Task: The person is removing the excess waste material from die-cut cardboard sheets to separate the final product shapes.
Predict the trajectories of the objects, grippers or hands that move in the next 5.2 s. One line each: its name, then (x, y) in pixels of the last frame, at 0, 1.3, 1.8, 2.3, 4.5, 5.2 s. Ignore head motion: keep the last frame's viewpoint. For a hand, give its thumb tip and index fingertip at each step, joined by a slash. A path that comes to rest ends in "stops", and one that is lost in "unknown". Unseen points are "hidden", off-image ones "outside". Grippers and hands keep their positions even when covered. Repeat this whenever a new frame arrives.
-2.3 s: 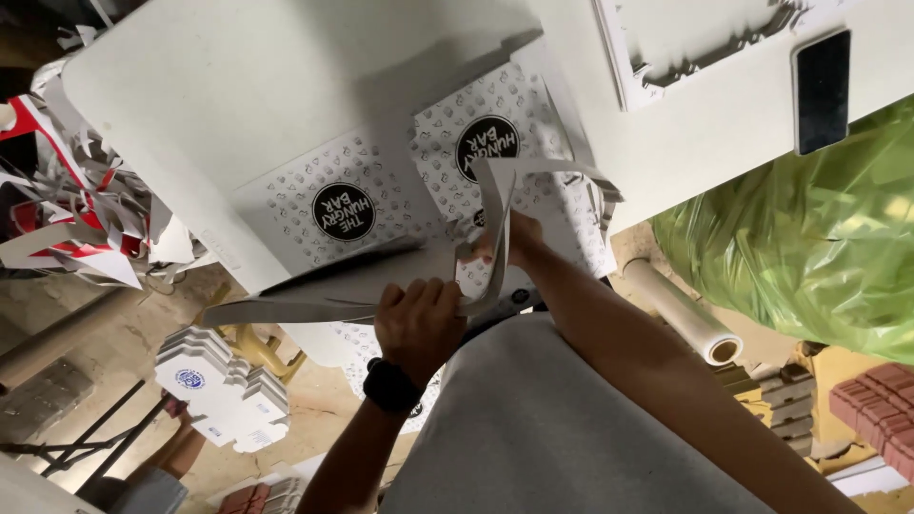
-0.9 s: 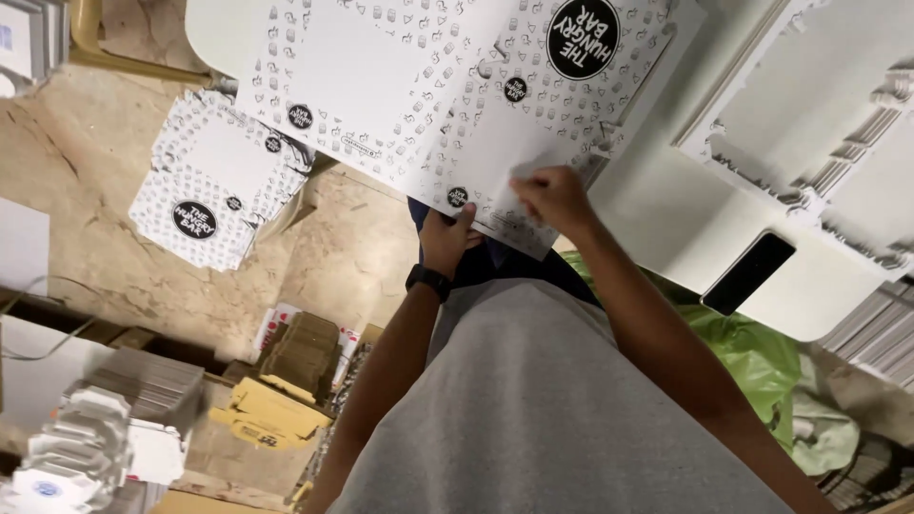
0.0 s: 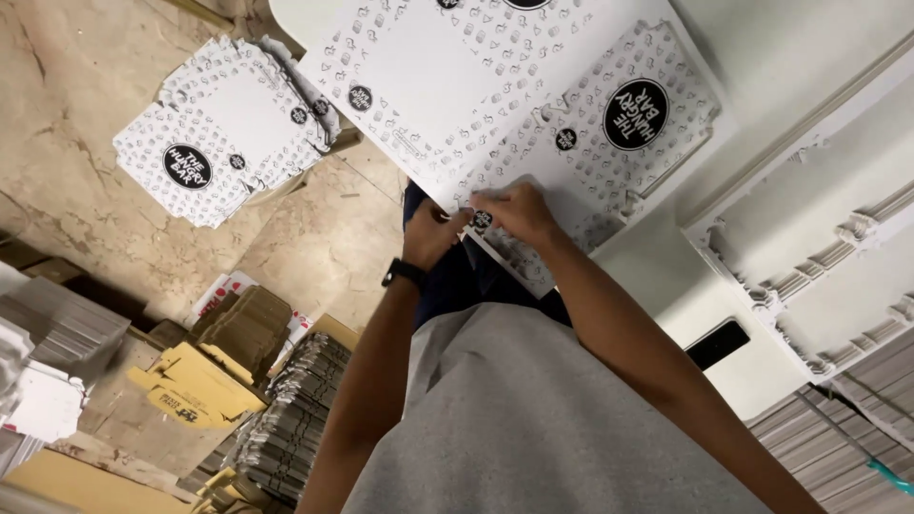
die-cut cardboard sheet stack with white waste border: (521, 79) (529, 85) (546, 96) (538, 84) (527, 81) (511, 77)
stack of printed Hungry Bar box blanks: (588, 154) (596, 151) (596, 154) (596, 148) (584, 160) (548, 155)
stack of printed Hungry Bar box blanks: (436, 43) (462, 25) (495, 83) (466, 23) (457, 30) (455, 11)
left hand: (473, 211)/(462, 220) (433, 133)/(418, 151) (461, 176)/(439, 178) (431, 146)/(424, 187) (455, 172)/(444, 176) (513, 265)/(579, 233)
right hand: (463, 194)/(484, 221) (467, 167)/(484, 206) (478, 178)/(479, 195) (466, 195)/(486, 215) (465, 193)/(480, 207) (528, 275)/(490, 274)

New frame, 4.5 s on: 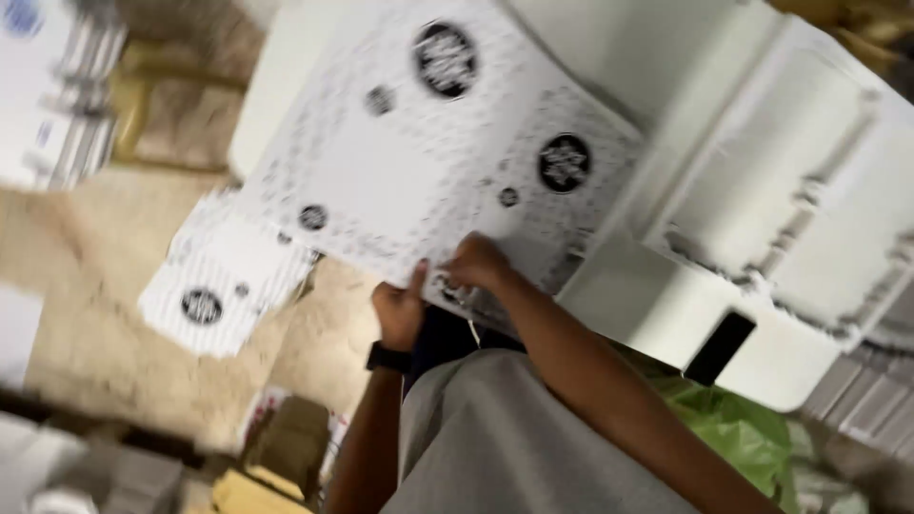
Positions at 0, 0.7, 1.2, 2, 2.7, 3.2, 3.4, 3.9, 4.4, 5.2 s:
die-cut cardboard sheet stack with white waste border: (464, 157) (439, 157) (438, 152) (433, 149) (447, 153) (455, 148) (451, 150) (480, 148) (468, 140) (466, 151)
stack of printed Hungry Bar box blanks: (536, 207) (477, 206) (459, 189) (456, 191) (468, 198) (478, 189) (481, 194) (489, 199) (561, 429) (586, 316)
stack of printed Hungry Bar box blanks: (393, 136) (356, 119) (358, 122) (350, 115) (364, 119) (369, 116) (368, 116) (393, 123) (386, 116) (382, 144)
left hand: (423, 250)/(416, 255) (500, 317)/(549, 273) (498, 320)/(548, 258) (504, 315)/(541, 256) (510, 281)/(533, 262) (485, 344)/(496, 310) (471, 329)/(470, 312) (469, 279)/(478, 276) (497, 303)/(503, 287) (427, 292)/(419, 284)
right hand: (441, 263)/(457, 271) (521, 321)/(486, 329) (522, 320)/(492, 336) (495, 309)/(484, 334) (488, 322)/(487, 344) (515, 313)/(490, 349) (547, 339)/(505, 329) (510, 300)/(521, 307) outside (700, 400)/(755, 368)

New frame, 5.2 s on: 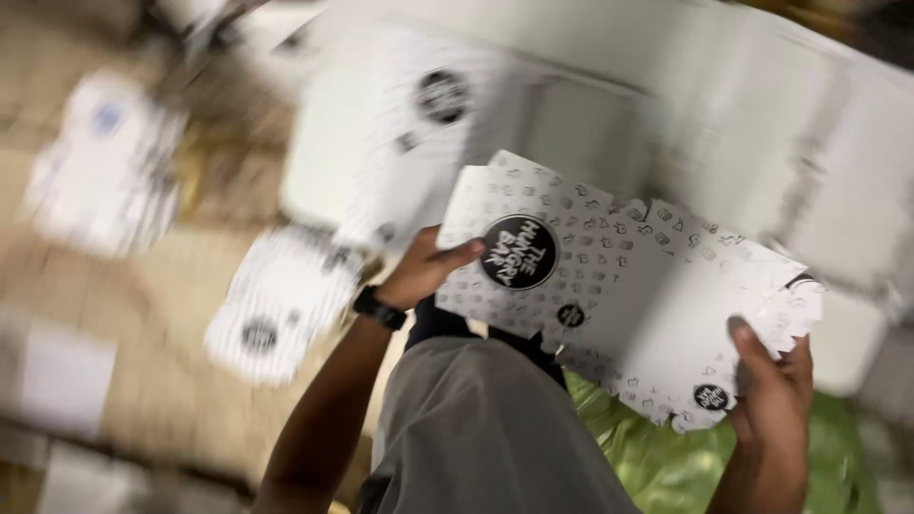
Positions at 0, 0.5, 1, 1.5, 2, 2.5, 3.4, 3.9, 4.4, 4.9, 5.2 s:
die-cut cardboard sheet stack with white waste border: (493, 128) (493, 128) (493, 128) (493, 128) (506, 151) (513, 154) (500, 155) (506, 138) (516, 134) (519, 143) (518, 134)
stack of printed Hungry Bar box blanks: (621, 286) (394, 324) (294, 296) (275, 281) stops
stack of printed Hungry Bar box blanks: (421, 143) (421, 143) (421, 143) (421, 143) (437, 135) (446, 134) (435, 127) (442, 123) (444, 119) (451, 129) (449, 119)
left hand: (478, 247)/(470, 245) (296, 442)/(304, 436) (189, 407)/(180, 411) (398, 262)/(400, 258) (416, 219)/(420, 230) (415, 217)/(413, 233) (370, 208)/(340, 216) (381, 165)/(373, 167) (386, 137)/(373, 148) (389, 155)/(376, 161) (387, 155)/(369, 169)
right hand: (735, 332)/(786, 303) (414, 279)/(409, 255) (296, 260)/(305, 236) (478, 293)/(474, 285) (421, 231)/(416, 146) (423, 226)/(420, 147) (419, 220)/(420, 152) (406, 170)/(413, 186) (389, 169)/(396, 187) stops

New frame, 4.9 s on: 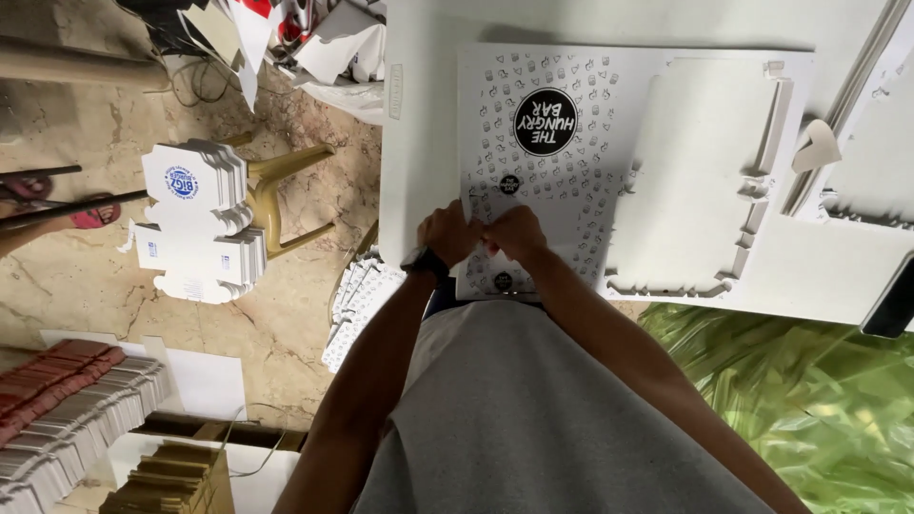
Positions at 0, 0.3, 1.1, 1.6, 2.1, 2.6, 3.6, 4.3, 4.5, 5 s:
die-cut cardboard sheet stack with white waste border: (617, 178) (619, 176) (611, 183) (610, 200) (602, 195) (606, 200) (616, 170) (610, 184) (605, 182) (604, 163)
stack of printed Hungry Bar box blanks: (540, 186) (541, 182) (534, 191) (534, 201) (532, 191) (537, 198) (537, 180) (533, 200) (525, 200) (526, 190)
left hand: (473, 218)/(461, 226) (479, 229)/(459, 240) (472, 269)/(455, 278) (493, 292)/(482, 295) (489, 289)/(477, 294) (482, 260)/(472, 274) (459, 204)/(443, 196) (480, 119)/(462, 133) (472, 121)/(454, 139) (476, 98)/(455, 128)
right hand: (476, 233)/(489, 247) (473, 235)/(490, 252) (472, 264)/(491, 280) (469, 292)/(508, 298) (488, 272)/(506, 278) (480, 298)/(499, 295) (512, 235)/(514, 241) (534, 141)/(540, 151) (477, 150)/(492, 164) (472, 122)/(487, 153)

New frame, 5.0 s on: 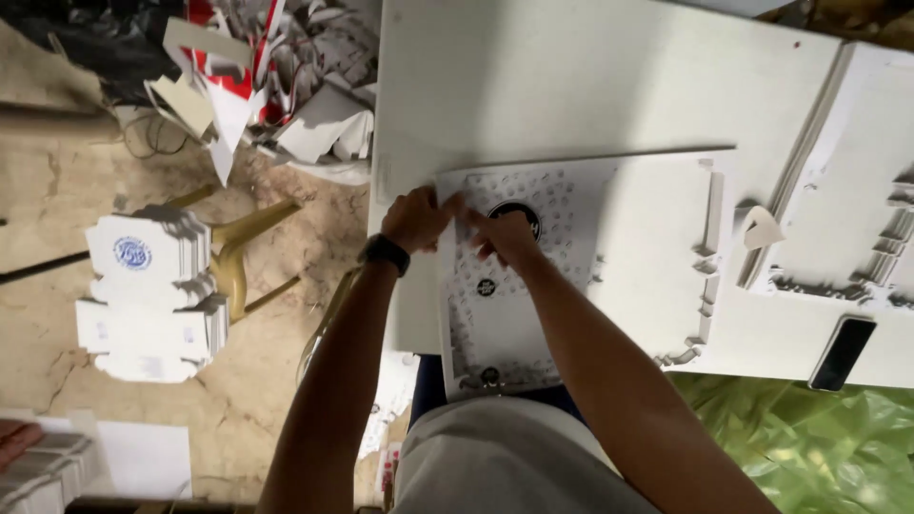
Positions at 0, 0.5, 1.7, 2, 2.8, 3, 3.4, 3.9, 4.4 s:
stack of printed Hungry Bar box blanks: (514, 283) (519, 284) (514, 280) (515, 284) (534, 291) (519, 285) (518, 286) (510, 281) (510, 280)
left hand: (464, 198)/(442, 223) (511, 269)/(501, 254) (441, 221)/(446, 267) (483, 243)/(477, 258) (551, 216)/(492, 191) (569, 216)/(497, 188) (535, 226)/(487, 185) (569, 280)/(529, 206) (559, 262)/(526, 208)
right hand: (460, 218)/(473, 244) (458, 213)/(482, 241) (461, 285)/(480, 295) (471, 275)/(483, 292) (581, 201)/(587, 201) (581, 204)/(589, 204) (576, 233)/(589, 230) (606, 207)/(570, 239) (653, 250)/(629, 293)

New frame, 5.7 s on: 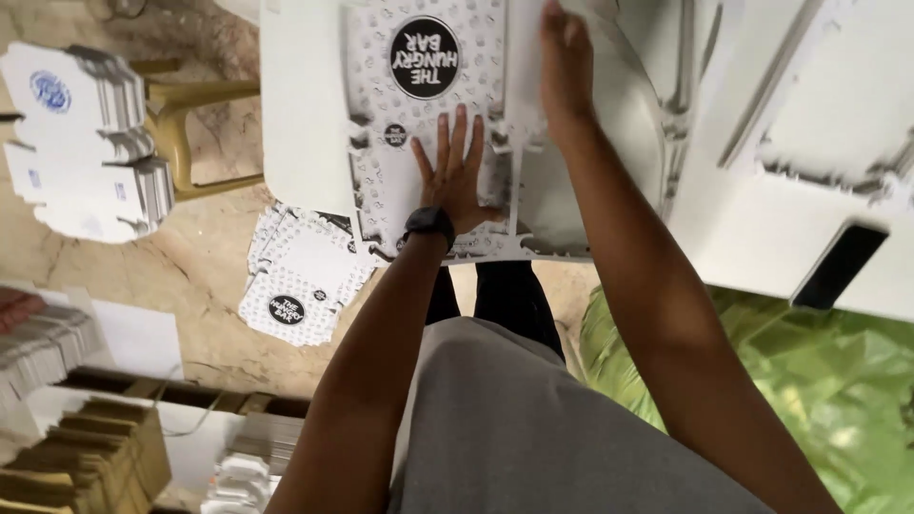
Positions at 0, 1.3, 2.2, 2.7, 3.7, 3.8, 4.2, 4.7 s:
left hand: (507, 220)/(481, 119) (499, 248)/(485, 149) (497, 248)/(482, 150) (495, 248)/(481, 148) (485, 242)/(484, 149) (480, 238)/(484, 150) (486, 245)/(486, 155) (467, 226)/(492, 154)
right hand: (563, 12)/(543, 31) (537, 253)/(496, 252) (536, 236)/(494, 239) (523, 239)/(501, 262) (495, 234)/(489, 248) (490, 232)/(492, 242) (495, 247)/(492, 257) (483, 252)/(493, 246)

